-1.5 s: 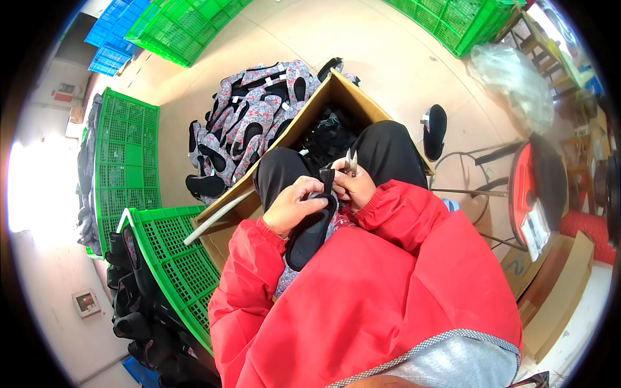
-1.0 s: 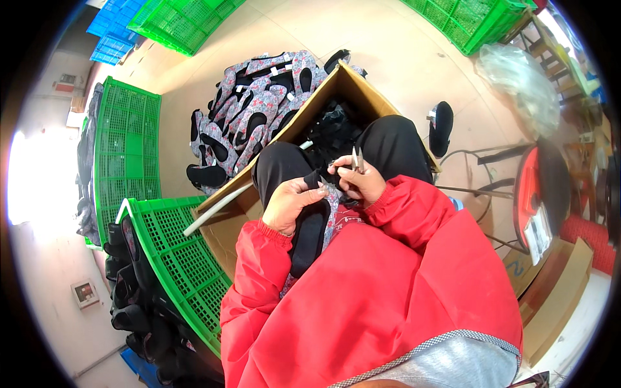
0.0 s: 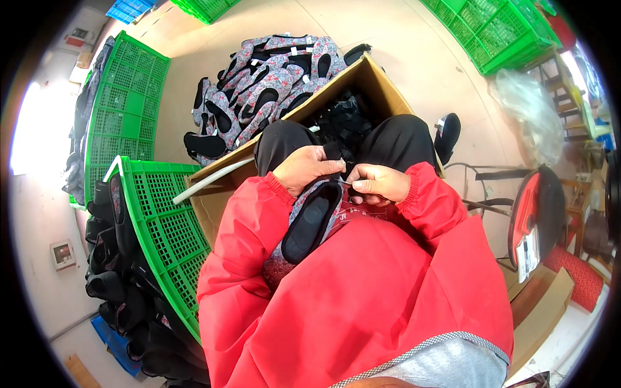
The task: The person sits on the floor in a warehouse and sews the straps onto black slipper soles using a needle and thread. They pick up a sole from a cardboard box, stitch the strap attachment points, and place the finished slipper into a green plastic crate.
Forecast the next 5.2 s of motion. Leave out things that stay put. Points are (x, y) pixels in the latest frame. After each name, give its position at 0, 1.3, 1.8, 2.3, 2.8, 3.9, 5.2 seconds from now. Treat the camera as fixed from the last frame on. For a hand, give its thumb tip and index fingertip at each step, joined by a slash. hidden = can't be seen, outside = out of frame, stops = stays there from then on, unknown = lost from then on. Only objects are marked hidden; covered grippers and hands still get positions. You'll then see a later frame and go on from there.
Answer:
black slipper upper with floral lining: (310, 223) (314, 218) (313, 219) (313, 219) (314, 220) (327, 210) (326, 201)
small metal thread snips: (346, 183) (341, 177) (341, 177) (341, 176) (345, 173) (343, 184) (335, 192)
left hand: (342, 165)/(343, 167) (344, 161)/(346, 165) (344, 161)/(345, 164) (344, 161)/(344, 164) (340, 145)/(342, 154) (321, 200)/(323, 193) (326, 207)/(328, 205)
right hand: (354, 183)/(350, 188) (347, 175)/(346, 183) (347, 176)/(347, 182) (348, 174)/(346, 182) (352, 172)/(349, 179) (348, 181)/(347, 187) (340, 193)/(349, 188)

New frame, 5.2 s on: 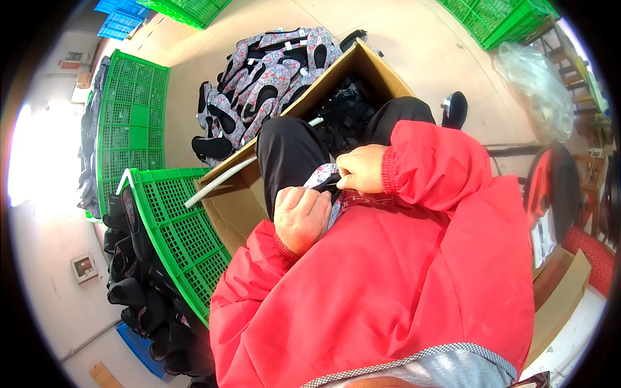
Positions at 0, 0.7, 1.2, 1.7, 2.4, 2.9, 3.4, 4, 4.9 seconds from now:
black slipper upper with floral lining: (326, 194) (316, 210) (331, 207) (329, 194) (332, 195) (332, 194) (327, 180) (330, 186) (339, 142)
small metal thread snips: (336, 183) (351, 160) (363, 162) (353, 187) (350, 186) (352, 186) (351, 167) (353, 153) (346, 87)
left hand: (326, 199)/(328, 197) (306, 160)/(304, 161) (332, 185)/(341, 174) (320, 182)/(325, 171) (323, 181)/(328, 172) (323, 180)/(329, 171) (324, 179)/(309, 161) (319, 178)/(311, 168) (314, 119)/(305, 116)
right hand: (340, 184)/(350, 179) (359, 160)/(360, 165) (369, 166)/(363, 165) (347, 195)/(345, 183) (346, 193)/(347, 183) (348, 189)/(345, 185) (346, 179)/(339, 156) (342, 163)/(337, 153) (339, 111)/(322, 92)

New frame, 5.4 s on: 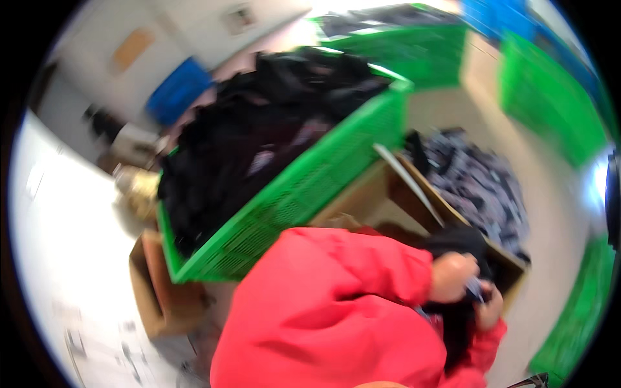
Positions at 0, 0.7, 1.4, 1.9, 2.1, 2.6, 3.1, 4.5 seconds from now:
black slipper upper with floral lining: (466, 296) (445, 286) (456, 275) (454, 271) (454, 267) (447, 263) (437, 264) (442, 265)
small metal thread snips: (484, 294) (479, 287) (470, 288) (464, 289) (462, 287) (452, 285) (450, 286) (445, 282)
left hand: (465, 286)/(466, 280) (454, 271)/(457, 278) (460, 278)/(476, 265) (469, 259)/(481, 238) (466, 257)/(478, 239) (457, 261)/(462, 243) (433, 243)/(437, 233) (455, 257)/(464, 256)
right hand: (474, 296)/(476, 285) (464, 290)/(459, 277) (450, 262)/(454, 255) (456, 283)/(453, 276) (445, 286)/(448, 285) (439, 277)/(444, 285) (441, 277)/(444, 287) (439, 276)/(444, 278)

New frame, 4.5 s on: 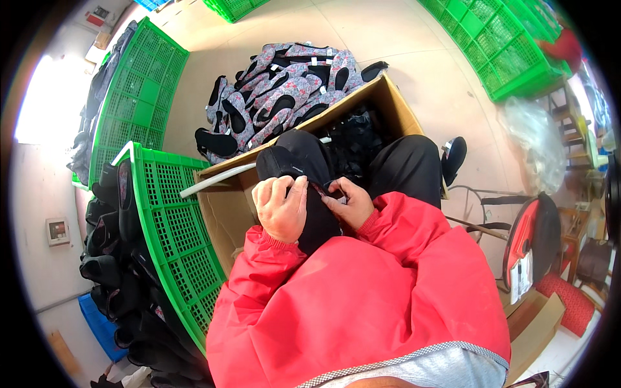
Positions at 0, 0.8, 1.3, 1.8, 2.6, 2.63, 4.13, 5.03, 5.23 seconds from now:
black slipper upper with floral lining: (309, 199) (310, 199) (311, 197) (311, 196) (310, 191) (310, 191) (310, 198) (271, 189) (273, 186)
small metal thread snips: (335, 195) (324, 181) (320, 179) (319, 178) (324, 166) (322, 165) (348, 189) (350, 199) (351, 197)
right hand: (324, 200)/(331, 193) (325, 182)/(328, 181) (321, 181)/(324, 181) (319, 182)/(323, 178) (311, 171)/(313, 164) (311, 170)/(314, 164) (330, 205)/(340, 195) (334, 217)/(327, 193) (332, 214)/(327, 191)

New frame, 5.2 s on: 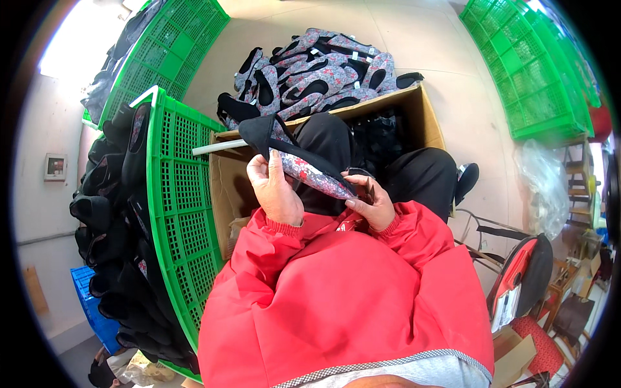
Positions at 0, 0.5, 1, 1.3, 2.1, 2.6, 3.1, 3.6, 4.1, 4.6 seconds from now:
black slipper upper with floral lining: (297, 161) (308, 166) (329, 183) (313, 175) (312, 173) (311, 170) (312, 171) (311, 170) stops
small metal thread snips: (370, 190) (377, 183) (366, 194) (364, 193) (375, 180) (361, 177) (357, 173) (354, 171) (359, 170) (369, 169)
left hand: (271, 152)/(268, 153) (299, 165)/(304, 165) (344, 192)/(345, 171) (346, 193)/(348, 184) (355, 169)/(352, 169) (354, 163)/(351, 163) (352, 156)/(350, 155) (353, 152)/(352, 153) (353, 142)/(356, 142) (344, 124)/(347, 120)
right hand: (347, 203)/(347, 178) (355, 190)/(356, 175) (345, 202)/(347, 186) (345, 202)/(348, 188) (377, 174)/(366, 166) (359, 187)/(357, 177) (357, 181)/(351, 173) (352, 179)/(348, 170) (354, 181)/(352, 167) (350, 172)/(353, 165)

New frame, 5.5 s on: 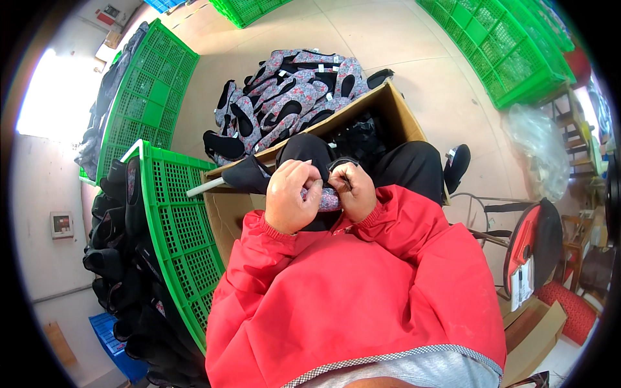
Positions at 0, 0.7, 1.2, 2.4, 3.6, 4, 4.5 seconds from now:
black slipper upper with floral lining: (291, 189) (293, 187) (294, 187) (322, 173) (364, 117) (351, 124) (349, 128)
small metal thread snips: (347, 183) (355, 172) (341, 180) (372, 168) hidden hidden hidden
left hand: (318, 181)/(315, 185) (327, 179)/(322, 176) (326, 174)/(324, 173) (319, 141)/(314, 128) (350, 167)/(345, 161) (354, 168)/(352, 165) (351, 175)/(354, 177)
right hand: (329, 181)/(334, 177) (348, 166)/(344, 160) (343, 189)/(340, 182) (353, 173)/(349, 169) (406, 149)/(399, 141) (390, 155)/(378, 161) (375, 166)/(368, 174)

